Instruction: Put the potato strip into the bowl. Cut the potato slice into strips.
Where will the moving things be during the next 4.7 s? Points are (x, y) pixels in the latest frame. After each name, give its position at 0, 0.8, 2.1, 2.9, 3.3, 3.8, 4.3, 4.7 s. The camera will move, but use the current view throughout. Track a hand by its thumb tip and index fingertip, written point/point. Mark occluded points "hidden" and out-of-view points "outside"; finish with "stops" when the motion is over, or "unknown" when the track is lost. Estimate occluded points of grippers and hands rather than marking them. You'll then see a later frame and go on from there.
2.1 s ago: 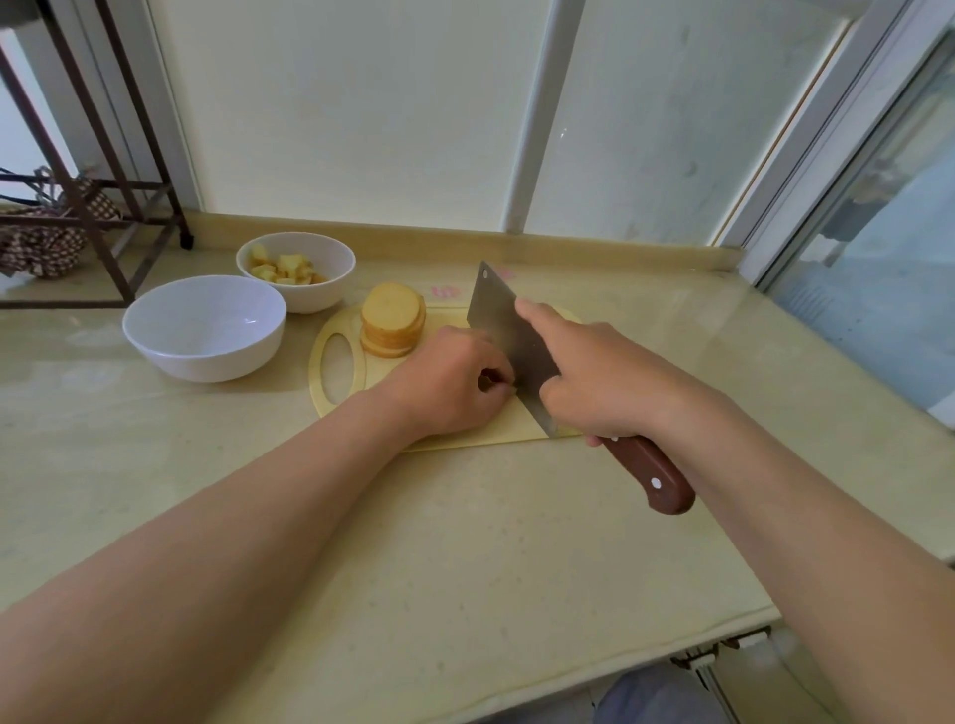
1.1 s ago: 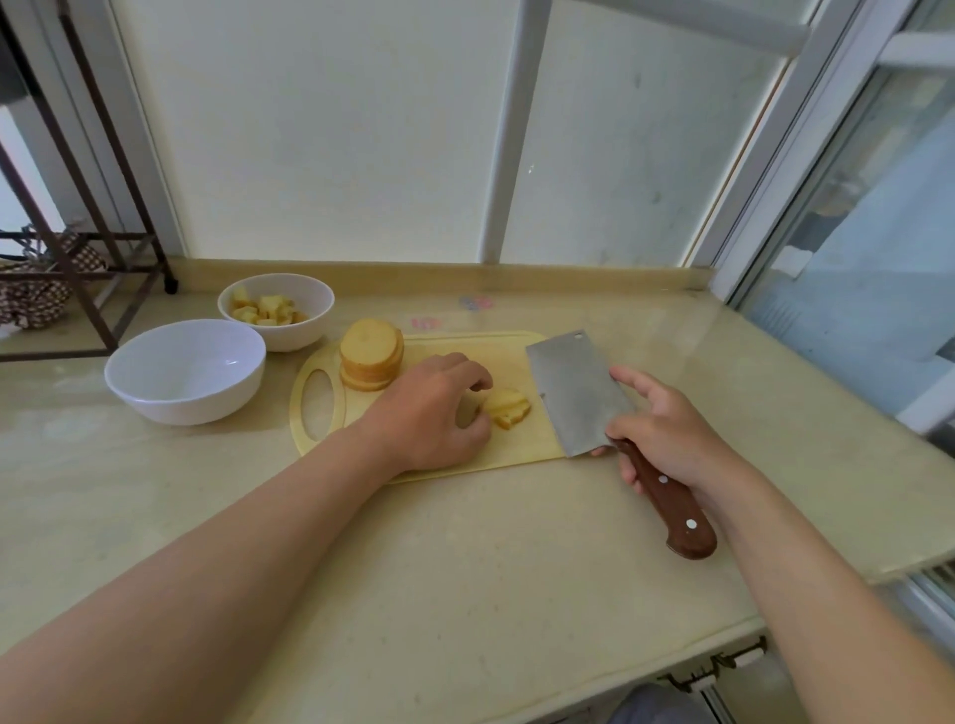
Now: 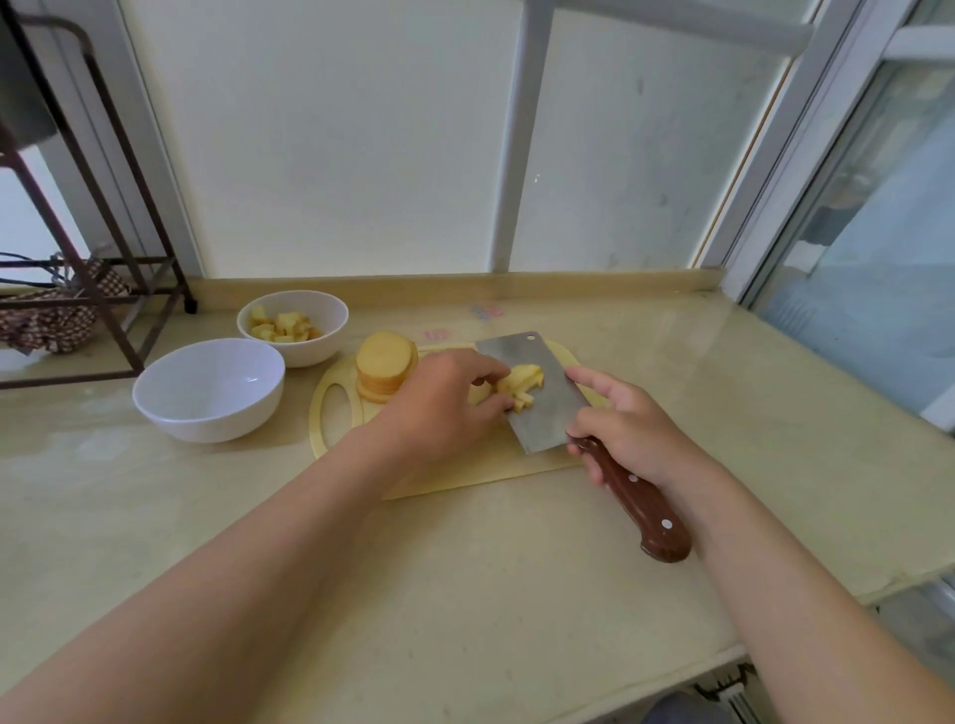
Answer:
cleaver with wooden handle: (540, 393) (337, 284) (326, 302) (336, 298) (346, 285) (354, 269) (350, 271) (348, 281)
bunch of cut potato strips: (519, 384) (324, 277) (300, 290) hidden hidden hidden hidden hidden
left hand: (509, 397)/(510, 380) (315, 287)/(303, 269) (312, 287)/(301, 261) (287, 308)/(305, 314) (278, 309)/(298, 308) (279, 290)/(287, 278) stops
right hand: (571, 427)/(559, 364) (372, 306)/(356, 274) (355, 307)/(330, 257) (368, 308)/(344, 253) (379, 295)/(355, 244) (388, 282)/(365, 233) (386, 286)/(362, 237) (384, 292)/(363, 240)

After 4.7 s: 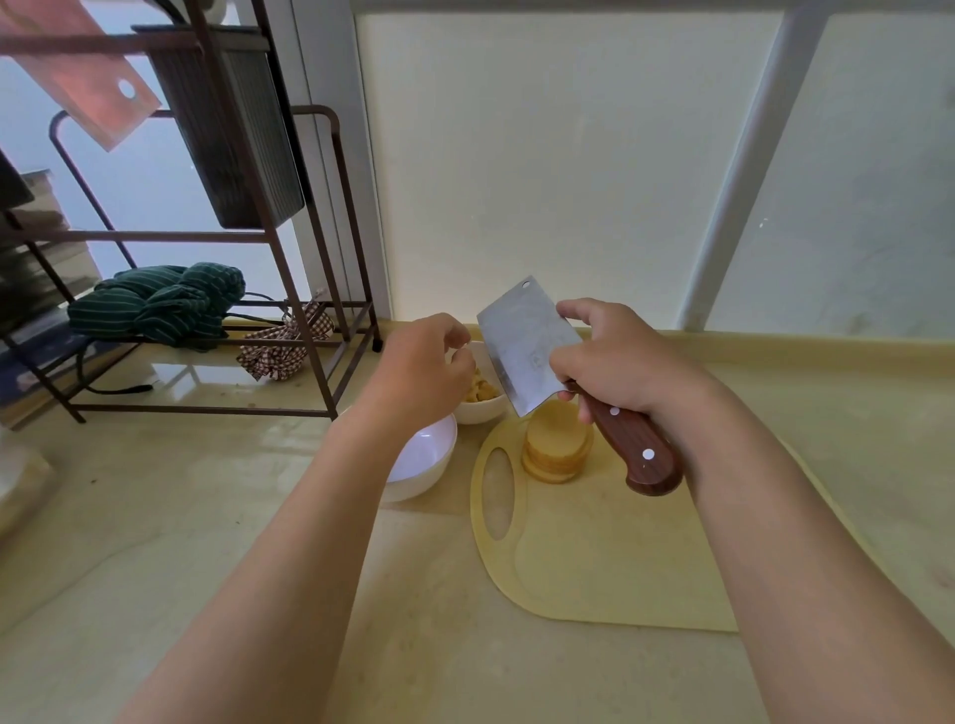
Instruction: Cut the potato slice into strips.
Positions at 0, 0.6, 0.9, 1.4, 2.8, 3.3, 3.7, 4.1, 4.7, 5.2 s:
cleaver with wooden handle: (528, 345) (677, 368) (728, 420) (735, 439) (752, 442) (753, 455) (749, 457) (749, 458) (753, 456) (758, 464)
round potato slice: (557, 430) (557, 430) (574, 427) (570, 427) (659, 488) (673, 497) (690, 507) (698, 517) (711, 526) (711, 526)
left hand: (462, 343)/(466, 329) (570, 370)/(569, 345) (602, 451)/(585, 394) (593, 450)/(582, 386) (703, 515)/(676, 457) (688, 518)/(672, 472) (733, 538)/(691, 489) (698, 543)/(712, 529) (721, 547)/(719, 532) (719, 545)/(718, 531)
right hand: (568, 363)/(548, 300) (736, 418)/(716, 349) (789, 470)/(753, 391) (798, 479)/(746, 393) (806, 475)/(769, 378) (810, 488)/(761, 402) (807, 490)/(760, 394) (799, 496)/(761, 388) (808, 494)/(763, 382) (819, 504)/(764, 389)

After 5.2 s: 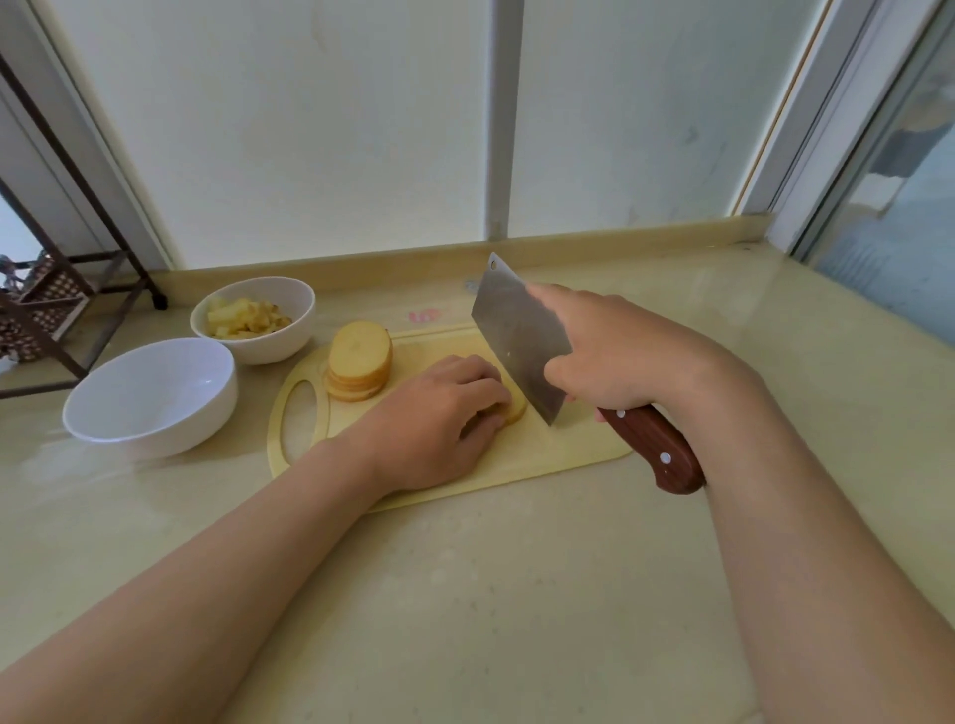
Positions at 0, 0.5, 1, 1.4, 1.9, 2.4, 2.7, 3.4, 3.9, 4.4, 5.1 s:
cleaver with wooden handle: (522, 339) (516, 357) (522, 364) (516, 366) (506, 355) (500, 359) (508, 373) (495, 359) (494, 365) (491, 373) (471, 363)
left hand: (499, 416)/(505, 407) (504, 417)/(507, 409) (504, 415)/(515, 400) (497, 418)/(506, 411) (492, 418)/(496, 419) (492, 416)/(497, 416) (491, 415)/(495, 417) (479, 413)/(477, 423) (477, 412)/(476, 422) (477, 409)/(482, 417) (477, 409)/(486, 413)
right hand: (565, 360)/(523, 272) (559, 378)/(507, 277) (571, 374)/(521, 288) (560, 386)/(514, 292) (553, 376)/(503, 284) (551, 380)/(493, 285) (559, 393)/(504, 296) (545, 382)/(494, 286) (550, 384)/(491, 285) (540, 392)/(489, 294) (517, 391)/(474, 290)

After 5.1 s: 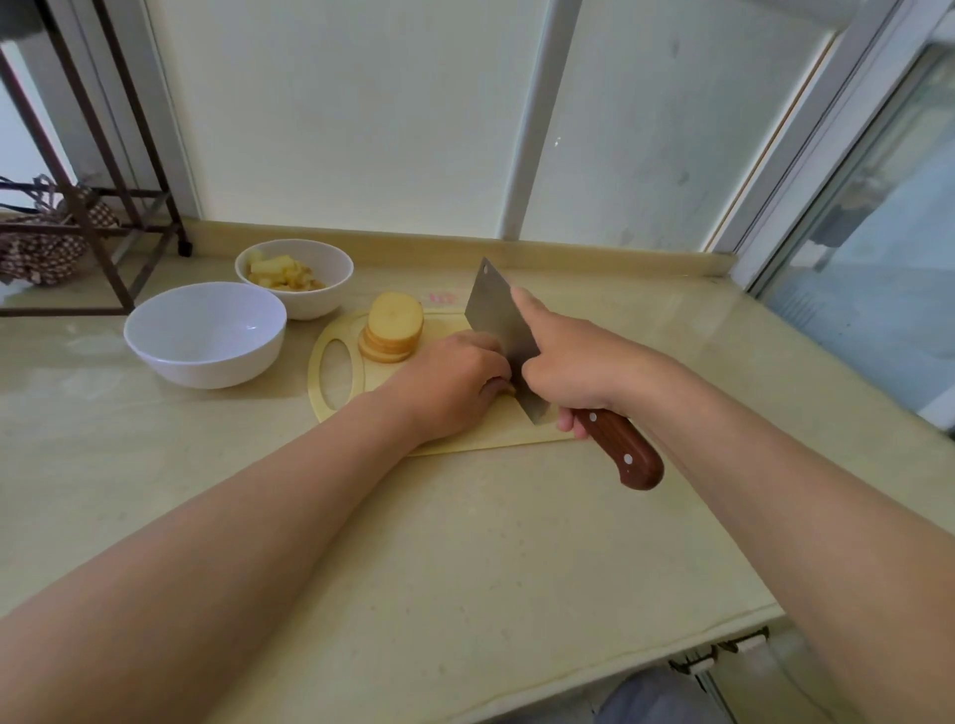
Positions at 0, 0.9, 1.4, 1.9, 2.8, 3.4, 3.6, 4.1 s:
cleaver with wooden handle: (504, 337) (538, 327) (552, 320) (563, 316) (571, 338) (565, 342) (557, 337) (554, 332)
round potato slice: (521, 384) (521, 384) (521, 384) (519, 369) (531, 381) (536, 389) stops
left hand: (501, 380)/(505, 386) (496, 369)/(489, 383) (473, 363)/(484, 349) (512, 384)/(519, 338) (532, 396)/(532, 340) (523, 395)/(525, 359) (527, 395)/(515, 374) (539, 406)/(535, 384)
right hand: (546, 364)/(512, 275) (583, 350)/(548, 276) (586, 362)/(573, 298) (589, 358)/(583, 298) (619, 361)/(579, 284) (606, 370)/(568, 285) (599, 365)/(560, 281) (602, 351)/(555, 274)

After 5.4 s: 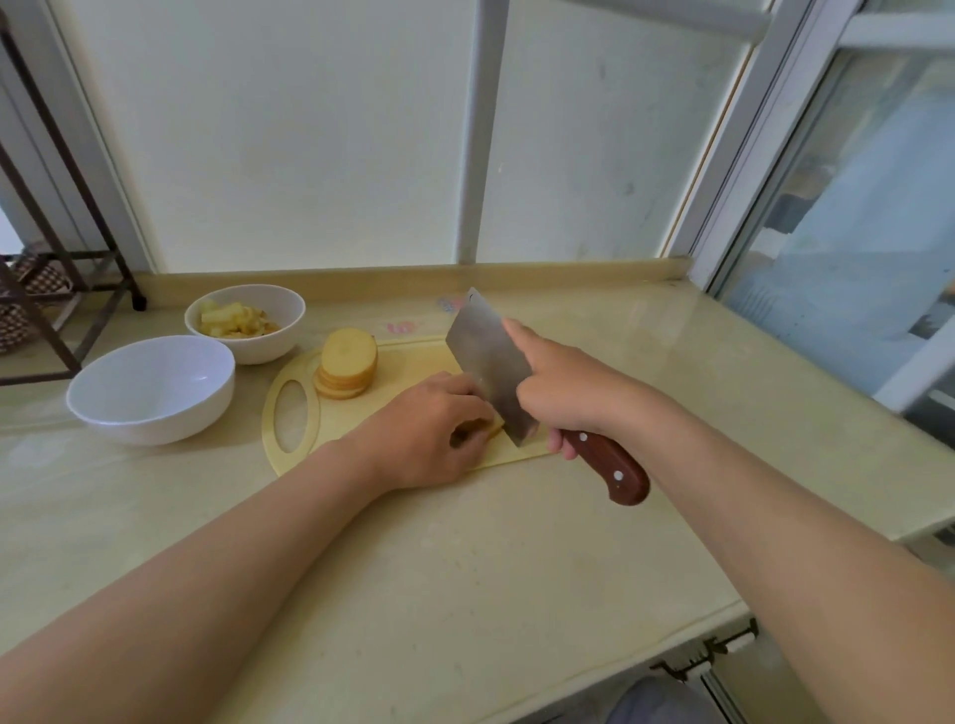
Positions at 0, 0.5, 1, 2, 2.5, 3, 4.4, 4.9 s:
cleaver with wooden handle: (491, 364) (498, 378) (497, 389) (473, 369) (476, 377) (477, 391) (542, 354) (555, 397)
left hand: (488, 433)/(488, 436) (479, 433)/(482, 435) (478, 432)/(481, 436) (460, 435)/(466, 439) (458, 430)/(467, 437) (457, 430)/(467, 434) (439, 414)/(447, 399) (461, 421)/(446, 397)
right hand: (540, 391)/(499, 307) (557, 395)/(493, 313) (559, 409)/(491, 324) (525, 393)/(477, 308) (531, 398)/(480, 311) (531, 411)/(476, 322) (582, 397)/(563, 320) (603, 435)/(585, 373)

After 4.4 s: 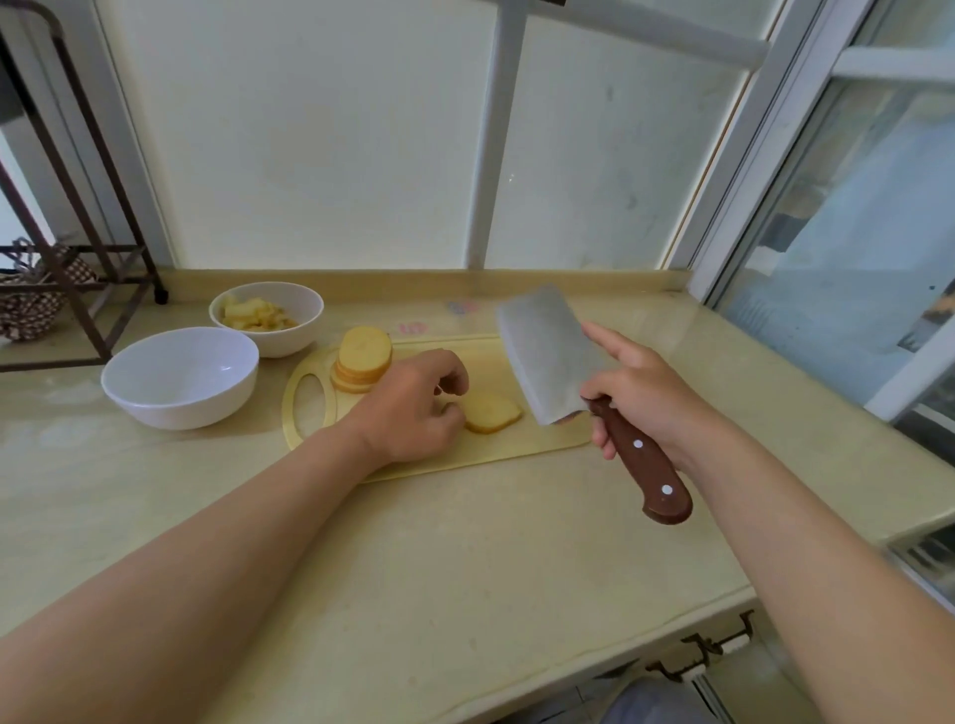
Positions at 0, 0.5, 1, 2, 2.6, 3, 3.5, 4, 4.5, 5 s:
cleaver with wooden handle: (551, 354) (562, 397) (514, 406) (505, 416) (508, 417) (516, 412) (515, 411) (506, 420) (510, 415) (467, 352)
round potato slice: (486, 411) (486, 411) (484, 406) (494, 402) (496, 401) (503, 393) (506, 389) (500, 394) (504, 388) (460, 312)
left hand: (452, 408)/(459, 395) (473, 415)/(457, 394) (474, 420)/(468, 402) (437, 402)/(448, 391) (451, 394)/(462, 389) (444, 382)/(467, 384) (445, 404)/(451, 402) (457, 398)/(446, 393) (441, 370)/(435, 373) (366, 300)/(392, 287)
right hand: (589, 395)/(571, 323) (607, 434)/(590, 374) (542, 413)/(552, 423) (542, 413)/(530, 380) (541, 414)/(530, 381) (554, 411)/(543, 387) (554, 412)/(545, 387) (542, 419)/(528, 388) (548, 417)/(537, 390) (509, 357)/(495, 334)

